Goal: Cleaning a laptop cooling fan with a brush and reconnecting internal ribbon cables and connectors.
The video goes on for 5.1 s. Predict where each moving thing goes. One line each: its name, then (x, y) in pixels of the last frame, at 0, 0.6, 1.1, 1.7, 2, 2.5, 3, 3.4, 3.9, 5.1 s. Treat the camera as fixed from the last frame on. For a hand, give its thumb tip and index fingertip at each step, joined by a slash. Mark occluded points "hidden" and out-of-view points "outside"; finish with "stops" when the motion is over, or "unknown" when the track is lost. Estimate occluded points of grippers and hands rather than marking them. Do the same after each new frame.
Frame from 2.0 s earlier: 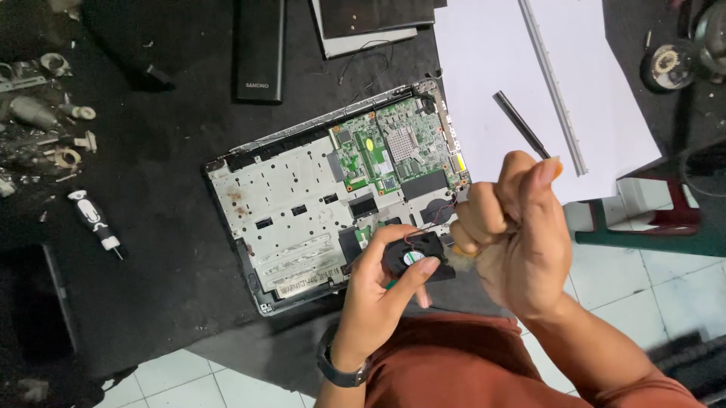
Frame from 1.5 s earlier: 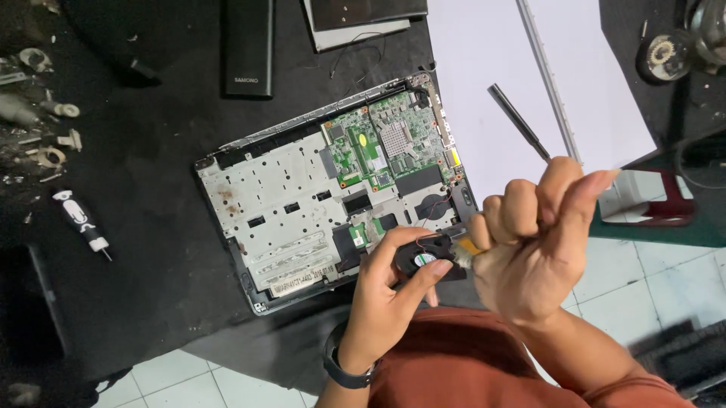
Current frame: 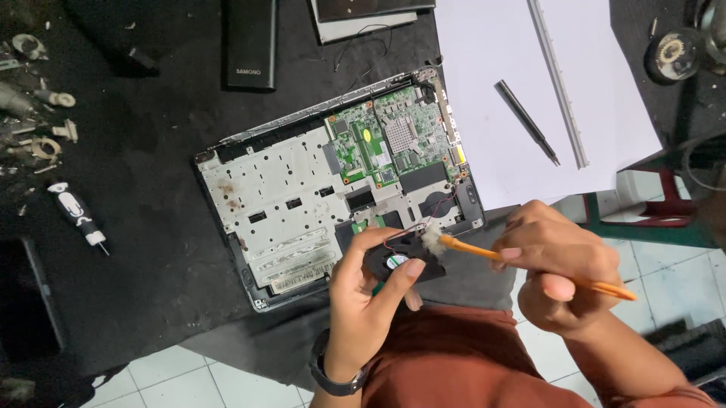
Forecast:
black and silver cooling fan: (402, 260) (400, 255) (409, 260) (406, 258) (417, 264) (408, 251) (408, 248) (408, 250) (405, 250) (412, 243)
orange-handled brush: (522, 263) (519, 242) (524, 234) (518, 231) (516, 253) (520, 228) (515, 222) (527, 239) (532, 241) (525, 234)
left hand: (417, 264)/(403, 240) (415, 260)/(404, 236) (425, 266)/(415, 243) (422, 267)/(398, 241) (433, 272)/(401, 251) (419, 262)/(404, 226) (419, 256)/(405, 221) (423, 257)/(409, 216) (417, 256)/(404, 213) (424, 248)/(412, 220)
right hand: (557, 285)/(509, 260) (559, 245)/(517, 239) (568, 227)/(522, 229) (558, 219)/(512, 227) (524, 251)/(475, 264) (532, 206)/(527, 219) (523, 199)/(530, 215) (524, 229)/(536, 234) (528, 235)/(537, 234) (516, 229)/(506, 254)

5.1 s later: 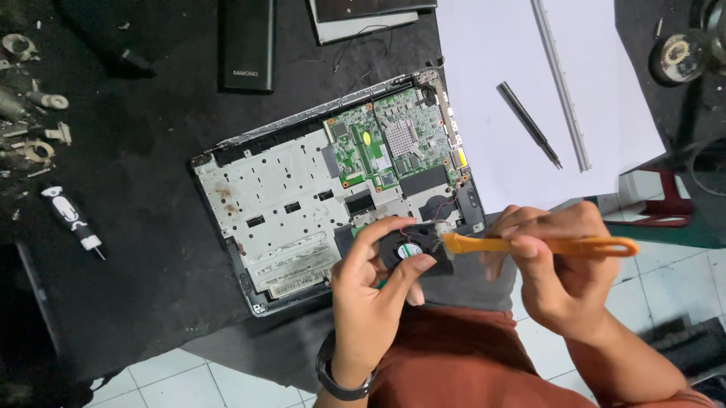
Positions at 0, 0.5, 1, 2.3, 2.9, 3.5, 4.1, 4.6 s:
black and silver cooling fan: (414, 250) (415, 251) (411, 252) (415, 247) (422, 244) (407, 241) (409, 244) (379, 251)
orange-handled brush: (530, 245) (532, 235) (527, 252) (521, 241) (523, 226) (514, 231) (512, 235) (526, 244)
left hand: (426, 256)/(414, 227) (429, 257)/(415, 228) (420, 255)/(406, 230) (429, 255)/(420, 228) (434, 249)/(424, 222) (423, 245)/(410, 217) (426, 251)/(414, 220) (377, 252)/(402, 211)
right hand: (521, 240)/(510, 264) (541, 224)/(537, 224) (531, 242)/(516, 285) (524, 234)/(523, 231) (530, 218)/(527, 216) (519, 217)/(519, 225) (516, 222)/(514, 230) (550, 236)/(526, 249)

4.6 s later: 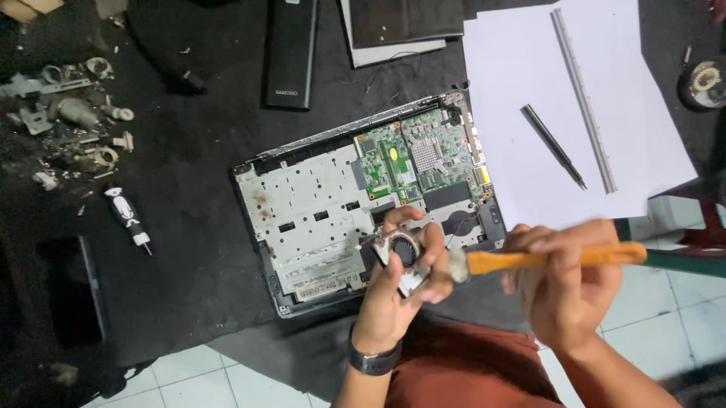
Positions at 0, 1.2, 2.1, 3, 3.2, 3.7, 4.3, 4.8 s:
black and silver cooling fan: (399, 258) (382, 256) (394, 273) (417, 336) (414, 332) (496, 261) (455, 227) (461, 223)
orange-handled brush: (542, 258) (478, 297) (518, 242) (515, 179) (510, 156) stops
left hand: (398, 258)/(423, 221) (332, 254)/(401, 208) (345, 275)/(421, 208) (385, 300)/(417, 313) (414, 324)/(429, 319) (472, 296)/(445, 252) (495, 322)/(475, 264) (495, 320)/(474, 257)
right hand: (566, 251)/(542, 264) (477, 293)/(475, 301) (496, 252)/(481, 260) (504, 155)/(536, 165) (502, 213)/(499, 186) (513, 273)/(523, 256) (467, 219)/(456, 200) (472, 211)/(469, 195)

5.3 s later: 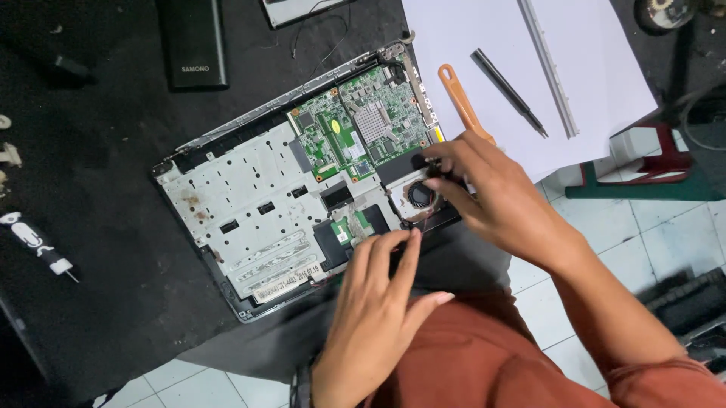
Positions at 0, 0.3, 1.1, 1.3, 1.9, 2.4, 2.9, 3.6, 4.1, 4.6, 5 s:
left hand: (450, 293)/(419, 233) (433, 224)/(417, 180) (436, 201)/(426, 165) (429, 198)/(428, 161) (433, 198)/(425, 160) (440, 200)/(424, 161) (440, 197)/(425, 162) (440, 200)/(426, 162) (440, 202)/(426, 162) (438, 201)/(424, 167) (437, 203)/(423, 168)
right hand: (432, 181)/(426, 153) (440, 162)/(438, 156) (440, 166)/(442, 169) (439, 163)/(441, 165) (438, 154)/(435, 155) (437, 155)/(433, 155) (443, 157)/(436, 154) (440, 155)/(437, 154) (439, 156)/(436, 154) (442, 161)/(441, 155) (438, 158)/(441, 150)

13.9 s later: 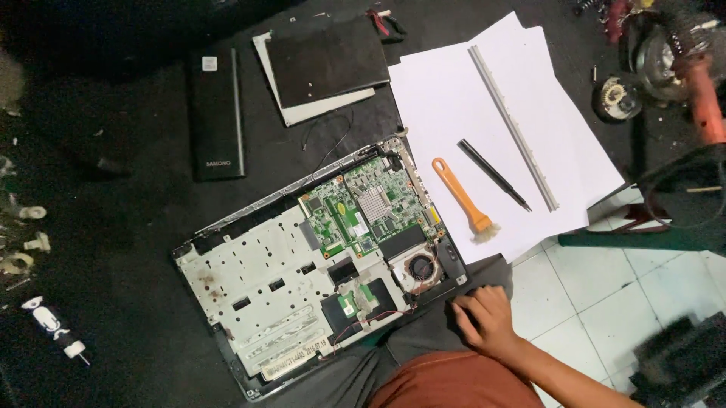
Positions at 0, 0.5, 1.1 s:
right hand: (455, 305)/(456, 305) (455, 305)/(455, 304) (511, 298)/(522, 297)

